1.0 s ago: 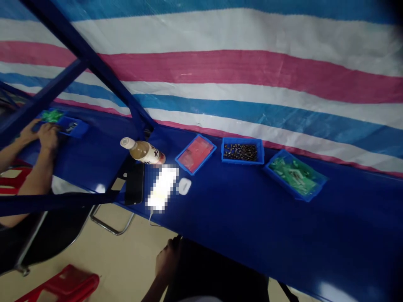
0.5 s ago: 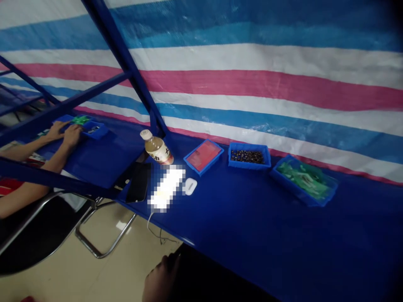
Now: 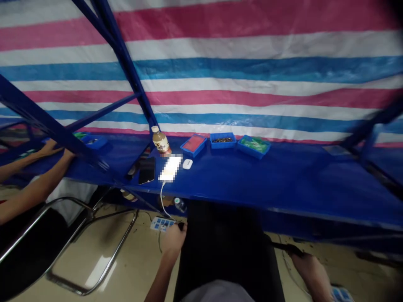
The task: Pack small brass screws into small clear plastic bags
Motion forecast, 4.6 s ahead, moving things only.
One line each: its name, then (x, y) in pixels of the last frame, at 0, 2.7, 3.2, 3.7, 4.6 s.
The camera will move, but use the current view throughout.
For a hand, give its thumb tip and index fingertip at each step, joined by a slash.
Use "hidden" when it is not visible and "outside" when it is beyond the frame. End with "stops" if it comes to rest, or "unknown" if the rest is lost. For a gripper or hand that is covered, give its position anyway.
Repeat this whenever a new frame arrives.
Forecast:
right hand: (290, 252)/(294, 257) (293, 256)/(296, 255) (290, 254)/(295, 253) (289, 253)/(294, 252) (286, 237)/(292, 238)

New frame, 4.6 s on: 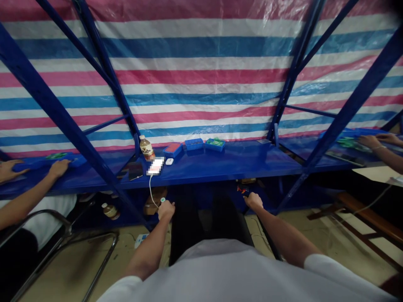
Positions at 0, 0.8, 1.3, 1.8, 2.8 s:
left hand: (175, 204)/(171, 205) (176, 197)/(172, 198) (176, 196)/(172, 196) (177, 191)/(174, 193) (175, 200)/(170, 202)
right hand: (244, 196)/(248, 198) (240, 191)/(246, 194) (240, 190)/(245, 190) (238, 186)/(243, 187) (242, 190)/(247, 191)

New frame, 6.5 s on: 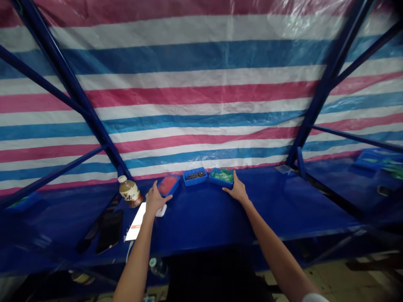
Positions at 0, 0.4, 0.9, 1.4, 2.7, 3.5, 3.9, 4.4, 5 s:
blue plastic tray: (168, 186) (169, 184) (183, 196) (188, 194) (175, 191) (168, 188) stops
blue plastic tray: (222, 178) (223, 177) (230, 185) (224, 189) (231, 185) (244, 187) stops
bunch of pink plastic bags: (167, 185) (169, 182) (188, 196) (196, 197) (193, 199) (193, 199) (192, 195) (187, 200) (186, 200)
bunch of green plastic bags: (222, 175) (223, 176) (230, 183) (219, 189) (212, 201) (212, 201) (212, 201) (210, 201) (206, 199)
left hand: (171, 194)/(156, 181) (172, 191)/(156, 176) (187, 210)/(188, 198) (186, 213)/(191, 197) (179, 209)/(175, 200) (171, 195)/(153, 191) (204, 207)/(206, 200) (196, 210)/(190, 198) (181, 205)/(183, 200)
right hand: (224, 186)/(235, 170) (225, 186)/(240, 170) (230, 195)/(248, 179) (232, 203)/(226, 188) (236, 202)/(235, 192) (241, 196)/(259, 186) (233, 198)/(243, 185) (220, 210)/(220, 197) (191, 211)/(194, 199)

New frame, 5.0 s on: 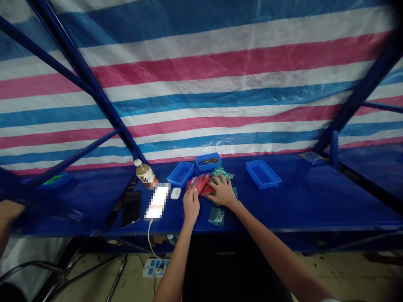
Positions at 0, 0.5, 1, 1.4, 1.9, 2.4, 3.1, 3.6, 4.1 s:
bunch of pink plastic bags: (200, 184) (206, 180) (215, 180) (213, 183) (215, 182) (205, 182) (203, 182) stops
bunch of green plastic bags: (220, 184) (219, 195) (222, 196) (223, 198) (223, 198) (223, 198) (214, 188) stops
left hand: (195, 188)/(197, 184) (204, 192)/(196, 183) (205, 197)/(199, 182) (229, 206)/(229, 188) (203, 180)/(205, 177) (218, 194)/(208, 179) (197, 185)/(199, 186) (190, 185)/(194, 189) (196, 185)/(199, 191)
right hand: (205, 195)/(207, 183) (218, 182)/(215, 181) (228, 176)/(227, 172) (230, 172)/(227, 172) (235, 173)/(235, 167) (219, 182)/(223, 172) (226, 174)/(235, 163) (235, 175)/(239, 169) (208, 191)/(209, 177)

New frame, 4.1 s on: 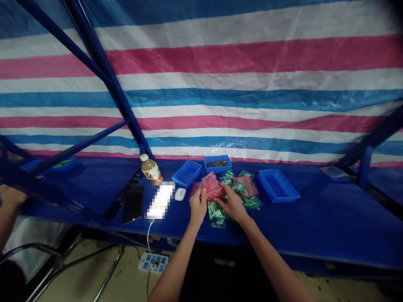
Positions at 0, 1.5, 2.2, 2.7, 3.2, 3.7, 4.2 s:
bunch of pink plastic bags: (210, 186) (214, 190) (210, 190) (216, 190) (212, 189) (203, 182) (219, 188)
left hand: (204, 190)/(206, 197) (206, 193)/(206, 183) (197, 193)/(194, 182) (228, 207)/(222, 187) (213, 194)/(213, 186) (196, 188)/(193, 181) (219, 202)/(226, 188)
right hand: (216, 199)/(219, 183) (237, 189)/(233, 182) (214, 207)/(209, 195) (237, 188)/(244, 178) (236, 189)/(234, 182) (228, 192)/(222, 186) (245, 187)/(241, 179)

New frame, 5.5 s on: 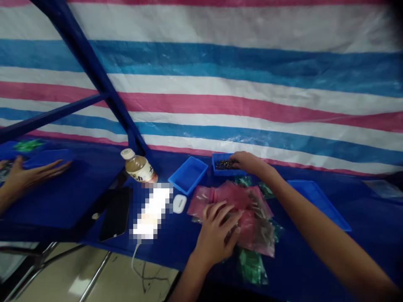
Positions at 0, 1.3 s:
blue tray of brass screws: (228, 164) (240, 154)
left hand: (237, 231)/(244, 214) (230, 227)/(235, 218)
right hand: (235, 165)/(229, 163) (246, 166)/(241, 144)

